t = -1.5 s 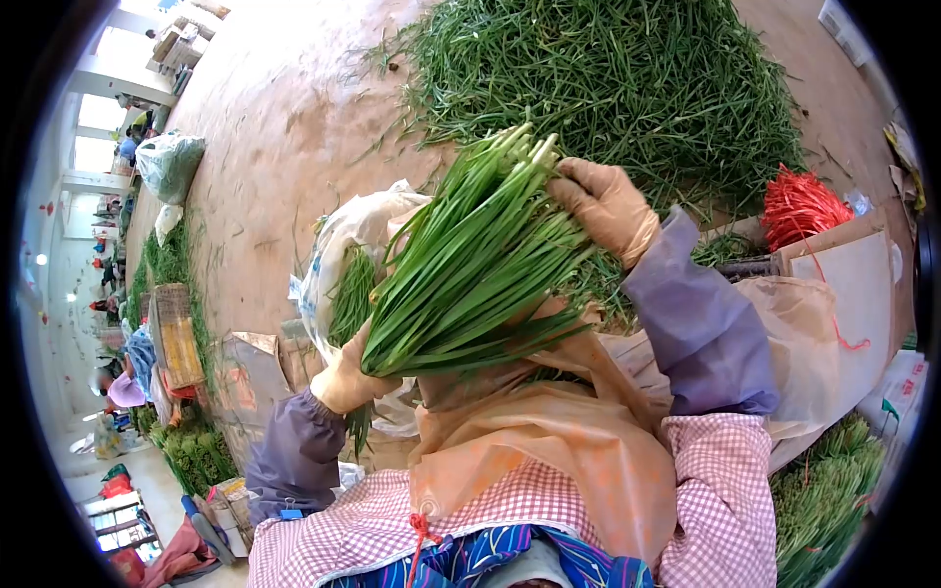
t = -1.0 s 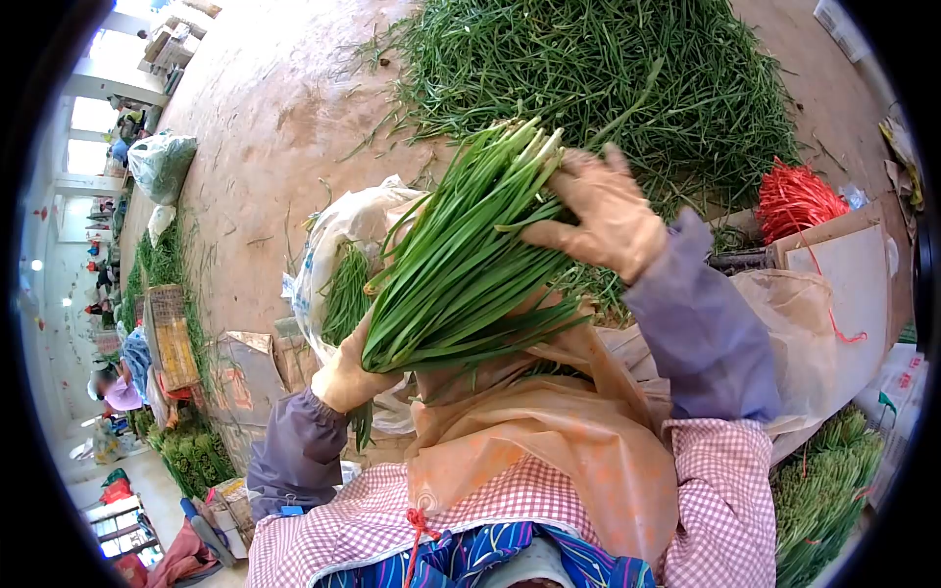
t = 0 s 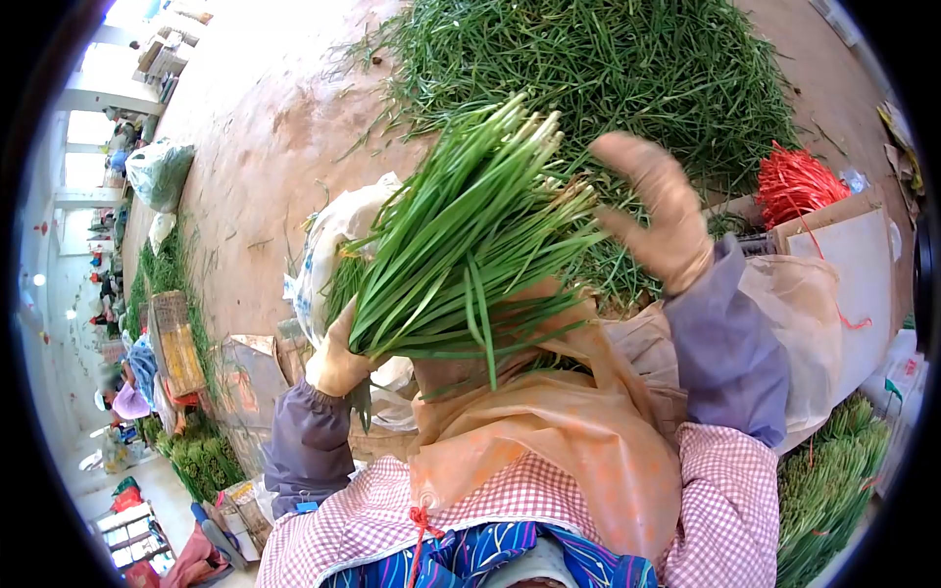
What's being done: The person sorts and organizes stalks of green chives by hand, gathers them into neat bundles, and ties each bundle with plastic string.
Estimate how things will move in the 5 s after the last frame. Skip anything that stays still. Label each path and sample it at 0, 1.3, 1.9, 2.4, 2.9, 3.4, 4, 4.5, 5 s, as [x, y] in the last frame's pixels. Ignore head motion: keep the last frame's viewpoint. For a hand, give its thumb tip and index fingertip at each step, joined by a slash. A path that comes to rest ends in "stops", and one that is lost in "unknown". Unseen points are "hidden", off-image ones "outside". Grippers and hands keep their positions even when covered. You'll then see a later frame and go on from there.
bunch of green chives: [453, 253] [462, 244] [463, 246] [473, 258] [461, 253] [457, 241] [454, 244] [467, 247] [461, 251]
left hand: [396, 342]/[381, 290] [401, 342]/[396, 297] [403, 344]/[404, 308] [406, 340]/[401, 297] [399, 343]/[408, 317] [401, 364]/[410, 321] [419, 353]/[415, 322] [420, 353]/[407, 306] [422, 351]/[409, 300]
right hand: [596, 224]/[601, 138] [594, 126]/[595, 132] [634, 126]/[629, 140] [592, 127]/[588, 131] [528, 160]/[519, 160] [623, 185]/[581, 182] [582, 206]/[594, 198] [618, 197]/[616, 165] [553, 259]/[524, 231]

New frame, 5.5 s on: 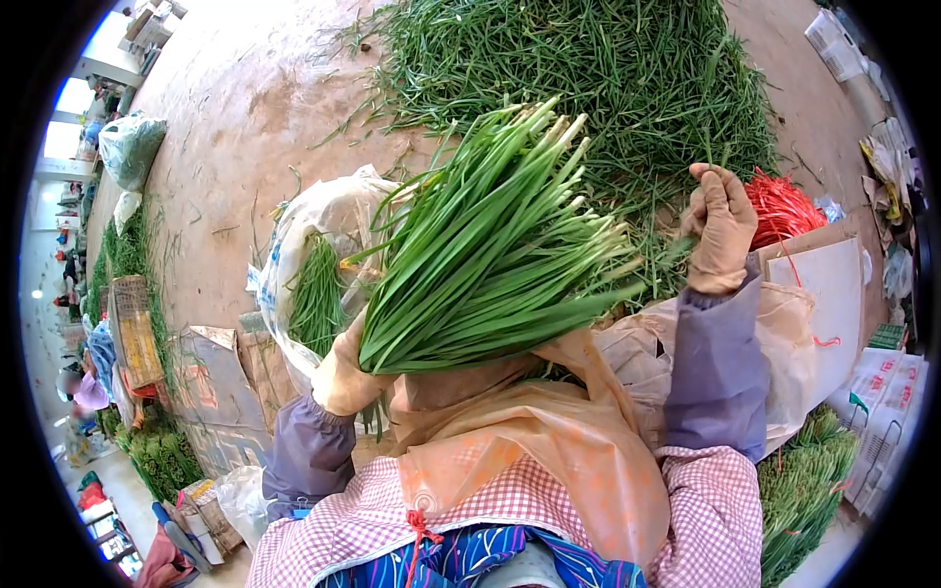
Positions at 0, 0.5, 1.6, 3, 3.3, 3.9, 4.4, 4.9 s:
bunch of green chives: [470, 262] [466, 266] [474, 269] [436, 256] [436, 253] [440, 257] [452, 267] [460, 266]
left hand: [408, 359]/[394, 300] [411, 361]/[389, 294] [401, 373]/[392, 317] [379, 385]/[392, 379] [380, 386]/[391, 384] [397, 398]/[411, 351] [409, 387]/[408, 357] [408, 385]/[408, 356]
right hand: [709, 170]/[695, 167] [524, 265]/[505, 237] [661, 202]/[651, 208] [643, 234]/[656, 214] [630, 200]/[613, 213] [718, 196]/[718, 199] [625, 195]/[625, 201] [579, 214]/[577, 209]

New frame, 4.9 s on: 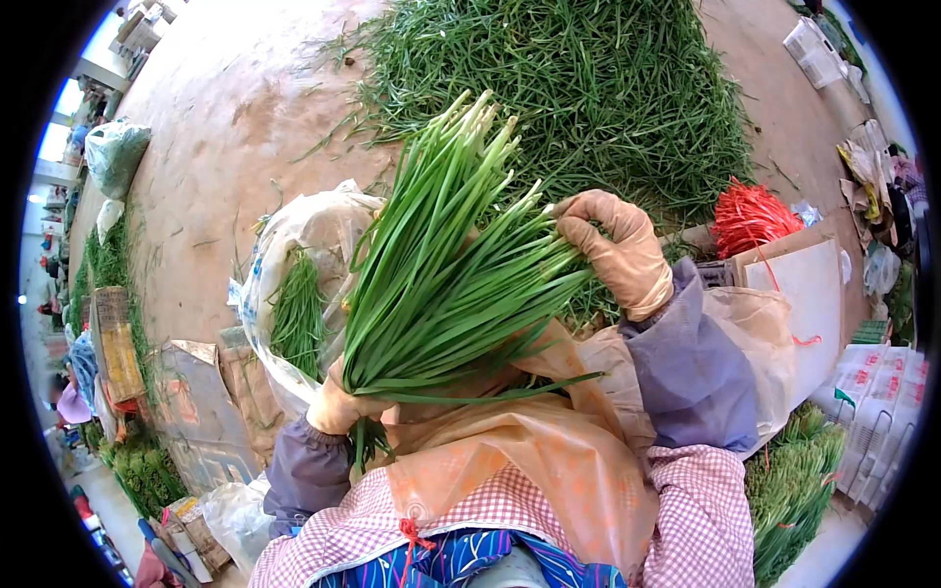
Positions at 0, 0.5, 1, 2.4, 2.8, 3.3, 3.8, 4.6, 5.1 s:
bunch of green chives: [444, 279] [445, 282] [452, 276] [456, 305] [468, 302] [476, 301] [487, 293] stops
left hand: [395, 397]/[394, 369] [395, 398]/[389, 355] [400, 392]/[390, 337] [358, 323]/[424, 233] [351, 351]/[388, 301] [370, 353]/[392, 303] [388, 364]/[392, 308] stops
right hand: [561, 227]/[559, 222] [592, 234]/[602, 214] [572, 265]/[584, 229] [694, 183]/[666, 187] [792, 222]/[787, 218] [562, 259]/[589, 247] [677, 264]/[684, 243] [587, 282]/[596, 262] [702, 250]/[698, 247]

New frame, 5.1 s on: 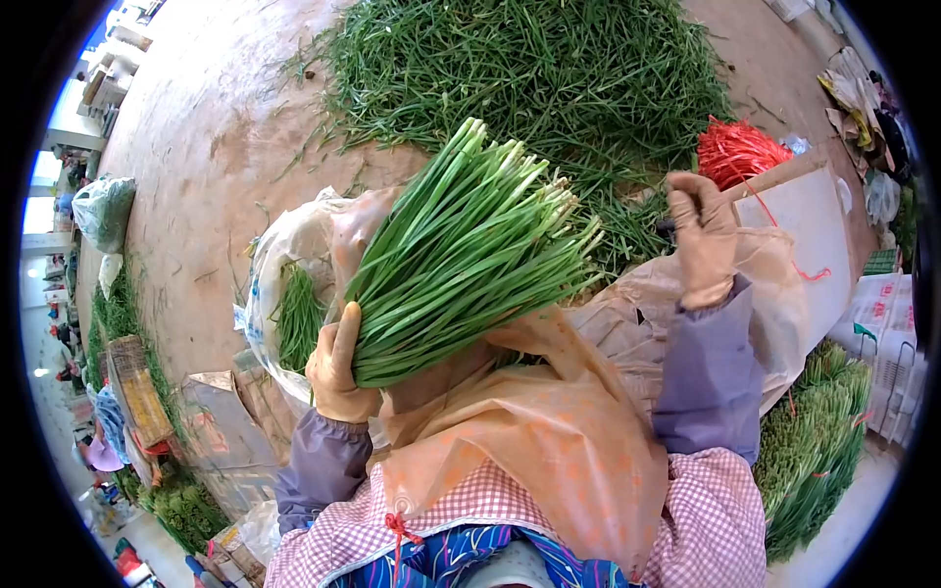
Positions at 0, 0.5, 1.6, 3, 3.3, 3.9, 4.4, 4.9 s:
bunch of green chives: [453, 268] [448, 267] [447, 270] [445, 283] [434, 289] [457, 283] [458, 275] [443, 283]
left hand: [376, 351]/[351, 301] [379, 350]/[352, 301] [377, 355]/[361, 306] [382, 365]/[379, 308] [386, 367]/[378, 309] [402, 383]/[381, 308] [379, 356]/[382, 300] [374, 352]/[381, 287]
right hand: [674, 189]/[670, 186] [547, 253]/[541, 246] [673, 179]/[669, 179] [488, 152]/[460, 98] [448, 193]/[453, 189] [492, 176]/[486, 166] [532, 181]/[506, 160] [578, 187]/[583, 165]

